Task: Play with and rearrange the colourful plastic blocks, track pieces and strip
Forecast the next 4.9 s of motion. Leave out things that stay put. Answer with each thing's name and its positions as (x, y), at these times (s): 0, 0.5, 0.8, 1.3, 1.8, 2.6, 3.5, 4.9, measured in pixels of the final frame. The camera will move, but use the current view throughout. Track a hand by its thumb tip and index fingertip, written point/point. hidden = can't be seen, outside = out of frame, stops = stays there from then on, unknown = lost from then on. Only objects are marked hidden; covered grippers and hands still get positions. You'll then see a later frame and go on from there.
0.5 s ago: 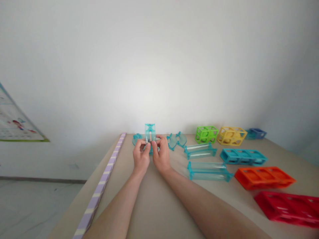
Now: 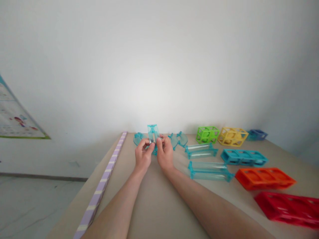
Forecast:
translucent teal wide curved track: (152, 136) (152, 169) (209, 215) (232, 212) stops
translucent teal wide curved track: (155, 136) (153, 164) (209, 210) (233, 206) stops
translucent teal arched track: (161, 143) (161, 143) (161, 143) (161, 143) (161, 143) (161, 143) (156, 144) (150, 144)
translucent teal curved track: (174, 141) (174, 141) (174, 141) (174, 141) (174, 141) (173, 142) (170, 151) (156, 146)
translucent teal curved track: (183, 139) (183, 139) (183, 139) (183, 139) (183, 139) (182, 134) (179, 156) (171, 147)
left hand: (157, 143)/(152, 147) (139, 138)/(145, 146) (144, 140)/(148, 146) (143, 140)/(145, 145) (145, 141)/(147, 146) (155, 145)/(154, 148) (155, 148)/(154, 143) (159, 147)/(158, 148)
right hand: (159, 139)/(158, 144) (164, 180)/(157, 174) (243, 237)/(217, 224) (200, 156)/(197, 148) (197, 156)/(198, 145) (176, 144)/(176, 139) (169, 159)/(167, 158) (169, 158)/(171, 144)

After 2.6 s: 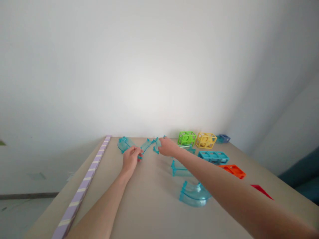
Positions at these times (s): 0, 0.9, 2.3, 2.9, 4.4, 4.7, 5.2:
translucent teal arched track: (146, 146) (141, 147) (135, 147) stops
translucent teal curved track: (157, 145) (153, 153) (140, 149) (139, 152) (141, 153) (144, 151) (145, 151)
translucent teal curved track: (165, 138) (162, 158) (155, 150) (148, 149) (144, 151) (147, 150) (148, 150)
right hand: (159, 147)/(160, 142) (153, 161)/(151, 161) (152, 161)/(155, 147) (152, 160)/(149, 149) (152, 160)/(143, 161) (149, 156)/(149, 155) (148, 157)/(148, 156)

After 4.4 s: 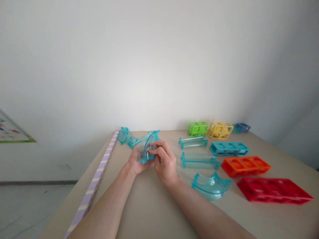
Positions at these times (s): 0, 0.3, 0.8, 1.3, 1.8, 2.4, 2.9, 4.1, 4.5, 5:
translucent teal arched track: (138, 140) (138, 140) (138, 140) (138, 140) (138, 140) (138, 140) (146, 137) (157, 145) stops
translucent teal curved track: (147, 146) (150, 144) (150, 144) (159, 155) (162, 152) (167, 142) (169, 144) stops
translucent teal curved track: (150, 143) (153, 143) (154, 143) (161, 153) (164, 150) (168, 140) (170, 142) stops
translucent teal wavy track: (123, 135) (123, 135) (123, 135) (123, 135) (123, 135) (123, 135) (123, 135) (126, 134) (125, 134) (143, 135)
right hand: (158, 153)/(149, 154) (156, 149)/(155, 147) (155, 150)/(155, 149) (167, 158)/(165, 147) (184, 157)/(183, 145) (180, 149)/(180, 140) (148, 183)/(140, 183) (152, 163)/(149, 160) (158, 162)/(152, 158) (155, 153)/(152, 151)

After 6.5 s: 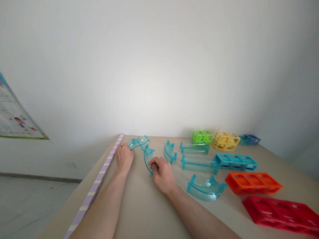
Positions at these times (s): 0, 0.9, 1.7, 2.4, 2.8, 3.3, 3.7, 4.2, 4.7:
translucent teal arched track: (149, 159) (160, 146) (158, 160) (159, 161) (152, 172) (156, 173) (170, 174) stops
translucent teal wavy track: (135, 143) (139, 137) (134, 140) (152, 150) (138, 138) (140, 137) (176, 150) (172, 148) (167, 145)
translucent teal wavy track: (143, 143) (143, 143) (143, 143) (143, 143) (143, 143) (143, 143) (157, 148) (145, 155) (137, 150)
left hand: (133, 149)/(130, 148) (153, 152)/(147, 151) (152, 151)/(145, 153) (158, 161)/(152, 161) (147, 146)/(147, 152) (146, 144)/(147, 153) (148, 146)/(157, 150) (151, 151)/(145, 150) (141, 141)/(137, 140)
right hand: (155, 165)/(149, 166) (162, 156)/(157, 153) (160, 155)/(159, 159) (167, 154)/(167, 158) (158, 176)/(148, 167) (158, 176)/(152, 163) (164, 157)/(169, 153) (165, 157)/(166, 160) (168, 159)/(168, 144)

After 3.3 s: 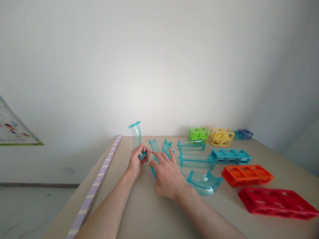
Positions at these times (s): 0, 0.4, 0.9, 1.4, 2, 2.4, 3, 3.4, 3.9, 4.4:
translucent teal arched track: (155, 171) (168, 172) stops
translucent teal wavy track: (137, 137) (170, 148) (165, 146) (161, 144) (148, 155) (146, 155) (149, 151) (153, 152) (154, 149) (148, 151)
translucent teal wavy track: (155, 146) (154, 147) (143, 155) (134, 150) (143, 158) (143, 158) (147, 153) (151, 153) (152, 150) (148, 152)
left hand: (143, 144)/(145, 152) (146, 145)/(155, 149) (149, 151)/(143, 150) (138, 141)/(135, 140) (145, 146)/(140, 142) (146, 145)/(143, 139) (145, 148)/(143, 140) (146, 149)/(146, 142) (145, 148)/(146, 140) unknown
right hand: (156, 174)/(150, 162) (162, 156)/(166, 151) (162, 155)/(164, 158) (166, 157)/(164, 143) (149, 163)/(146, 157) (149, 163)/(147, 154) (129, 206)/(123, 200) (130, 209)/(125, 208) (131, 209)/(126, 208) (136, 205)/(127, 206)

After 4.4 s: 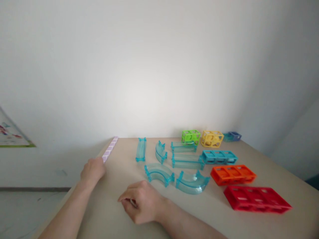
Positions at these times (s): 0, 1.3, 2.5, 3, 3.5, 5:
purple and white twist strip: hidden (125, 162) (176, 103) (182, 103) (176, 110) (162, 101)
right hand: (126, 204)/(117, 205) (128, 182)/(123, 172) (167, 116)/(162, 122) (163, 116)/(160, 125) (165, 116)/(161, 127) (162, 118)/(163, 125)

